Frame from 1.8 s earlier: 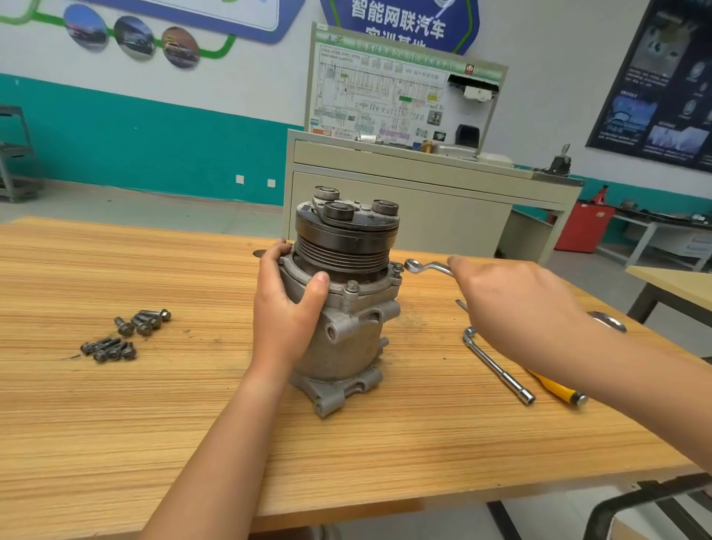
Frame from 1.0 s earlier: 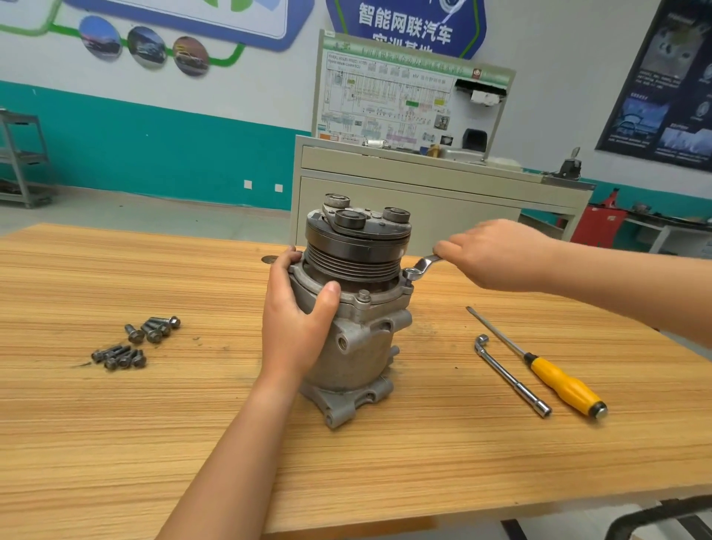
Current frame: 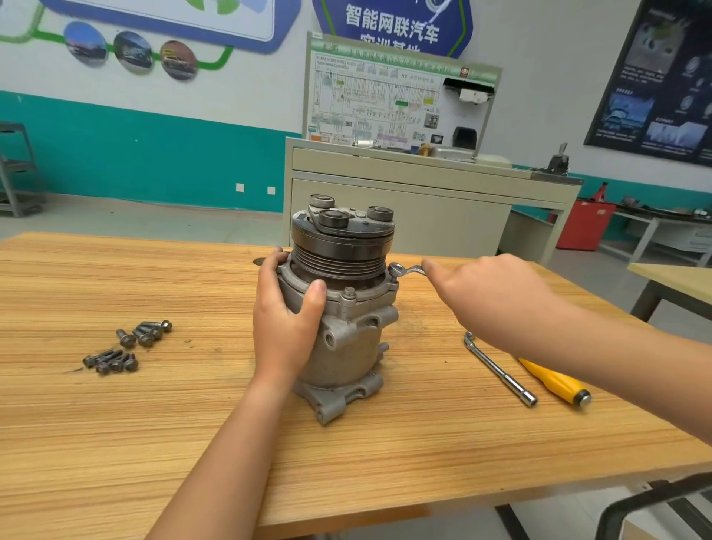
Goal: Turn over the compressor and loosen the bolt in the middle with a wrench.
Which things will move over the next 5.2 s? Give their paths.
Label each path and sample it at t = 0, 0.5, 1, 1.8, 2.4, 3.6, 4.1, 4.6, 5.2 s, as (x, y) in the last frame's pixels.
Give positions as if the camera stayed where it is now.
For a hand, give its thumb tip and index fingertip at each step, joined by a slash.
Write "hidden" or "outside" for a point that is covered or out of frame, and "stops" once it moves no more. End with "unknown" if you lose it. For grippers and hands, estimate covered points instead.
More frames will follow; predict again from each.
offset ring wrench: (473, 287) (469, 270) (409, 225) (462, 270) (393, 243) (420, 243) (469, 273) (463, 266) (439, 241)
right hand: (462, 279)/(417, 242) (458, 265)/(411, 244) (420, 225)/(405, 223) (447, 269)/(443, 267) (413, 240)/(390, 236) (401, 249)/(395, 243) (440, 263)/(450, 281) (432, 263)/(434, 265) (416, 232)/(408, 217)

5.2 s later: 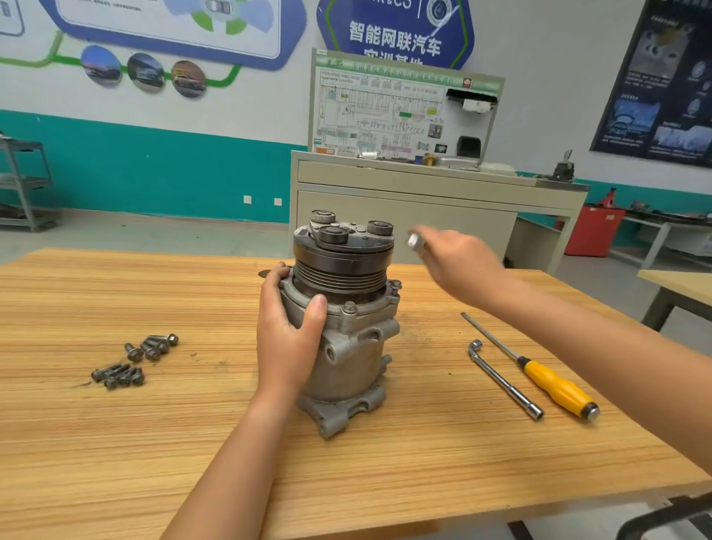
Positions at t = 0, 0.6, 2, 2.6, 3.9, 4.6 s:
offset ring wrench: (439, 254) (489, 287) (496, 298) (491, 287) (472, 301) (449, 260)
right hand: (416, 245)/(409, 230) (449, 289)/(436, 285) (459, 285)/(448, 286) (450, 287)/(441, 281) (448, 291)/(433, 282) (439, 258)/(413, 252)

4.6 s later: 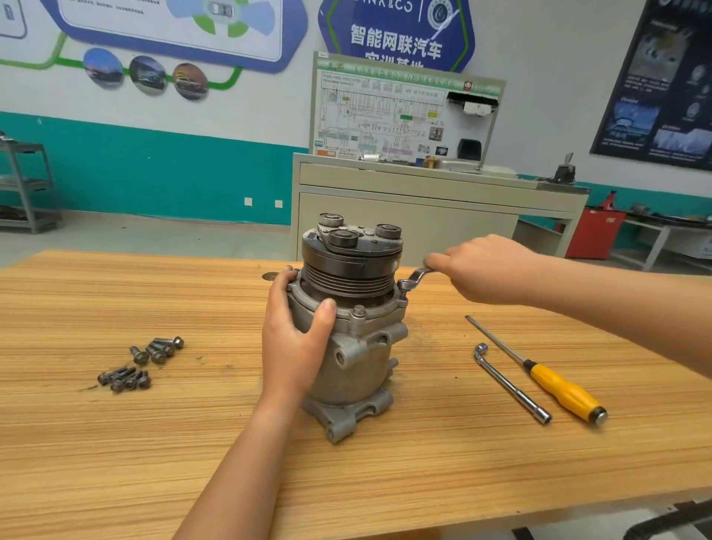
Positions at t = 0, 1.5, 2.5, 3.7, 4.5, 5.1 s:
offset ring wrench: (456, 264) (478, 283) (481, 280) (485, 302) (484, 286) (458, 248)
right hand: (446, 261)/(420, 256) (459, 285)/(456, 283) (443, 288)/(451, 277) (463, 296)/(454, 301) (452, 288)/(448, 285) (440, 252)/(435, 234)

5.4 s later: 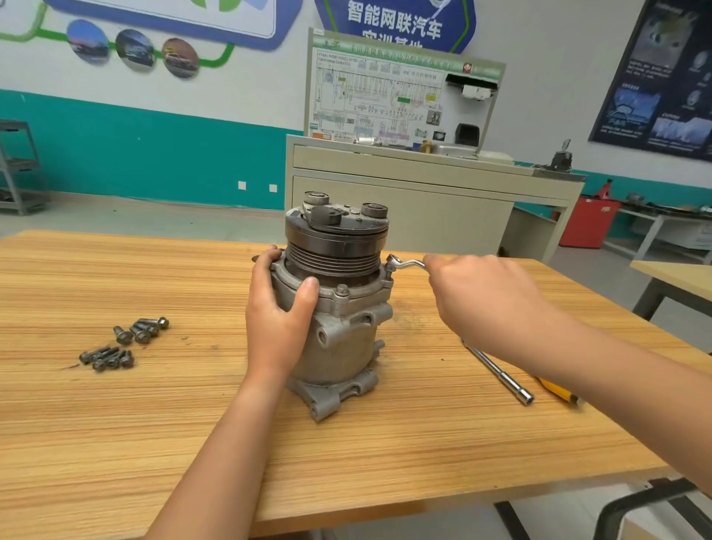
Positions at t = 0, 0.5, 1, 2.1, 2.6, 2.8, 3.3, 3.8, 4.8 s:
offset ring wrench: (473, 283) (468, 262) (442, 253) (447, 355) (449, 357) (444, 360) (469, 301) (474, 283) (453, 253)
left hand: (309, 281)/(289, 247) (312, 281)/(290, 246) (316, 276)/(277, 245) (400, 267)/(399, 270) (409, 225)/(387, 230) (412, 220)/(394, 220) (389, 194)/(375, 203) (388, 196)/(374, 207) (384, 196)/(372, 206)
right hand: (445, 273)/(429, 264) (444, 268)/(422, 253) (421, 242)/(415, 227) (424, 324)/(426, 315) (424, 331)/(427, 329) (437, 352)/(440, 358) (458, 302)/(447, 302) (479, 289)/(433, 244) (444, 253)/(432, 253)

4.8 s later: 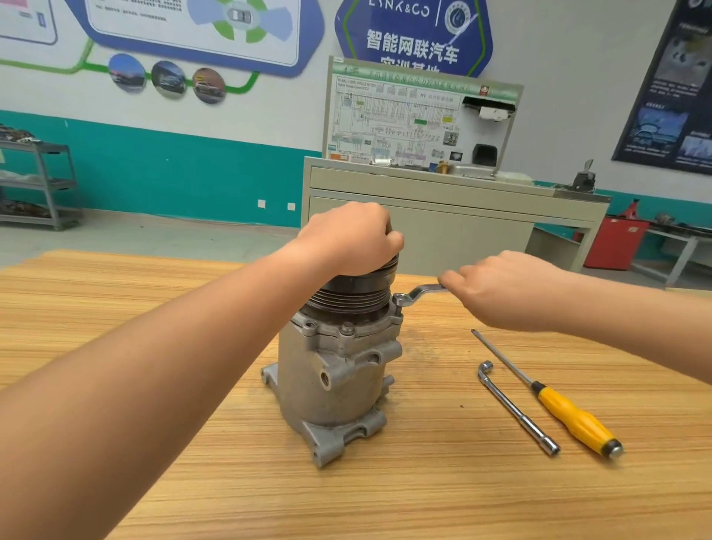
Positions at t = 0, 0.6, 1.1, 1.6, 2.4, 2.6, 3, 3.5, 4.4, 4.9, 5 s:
offset ring wrench: (467, 286) (483, 285) (485, 332) (440, 266) (479, 331) (486, 322) (476, 304) (430, 269) (484, 329) (495, 314) (487, 302)
right hand: (457, 287)/(446, 285) (462, 274)/(465, 279) (462, 323)/(439, 305) (444, 271)/(419, 262) (461, 315)/(445, 307) (456, 308)/(430, 271) (451, 302)/(447, 296) (445, 269)/(423, 262) (464, 314)/(438, 273) (442, 313)/(432, 261) (452, 296)/(435, 257)

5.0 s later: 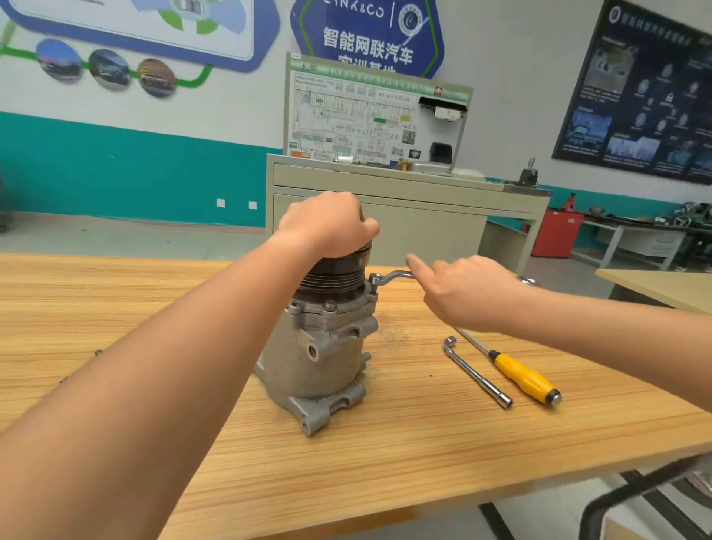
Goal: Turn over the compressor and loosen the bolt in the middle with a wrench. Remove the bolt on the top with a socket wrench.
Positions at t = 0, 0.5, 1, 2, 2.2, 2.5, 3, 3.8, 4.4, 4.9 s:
offset ring wrench: (448, 277) (422, 258) (403, 363) (397, 365) (386, 369) (407, 384) stops
L-shaped socket wrench: (476, 373) (476, 373) (476, 373) (476, 373) (476, 373) (476, 367) (470, 332) (338, 224) (336, 226) (343, 232)
steel bolt: (374, 279) (372, 283) (371, 281) (113, 373) hidden hidden hidden hidden hidden hidden
left hand: (367, 217)/(353, 225) (367, 216)/(366, 220) (390, 266)/(390, 270) (135, 374)/(126, 368) (153, 348)/(146, 351) (254, 302)/(256, 288) (255, 323)/(247, 296) (351, 155)/(351, 131) (347, 163)/(335, 130) (343, 138)/(338, 140)
right hand: (418, 275)/(402, 242) (408, 254)/(407, 244) (393, 355)/(398, 364) (388, 359)/(385, 357) (377, 349)/(379, 343) (461, 339)/(463, 330) (464, 323)/(452, 323) (326, 220)/(327, 212) (326, 220)/(323, 218) (322, 220)/(322, 232)

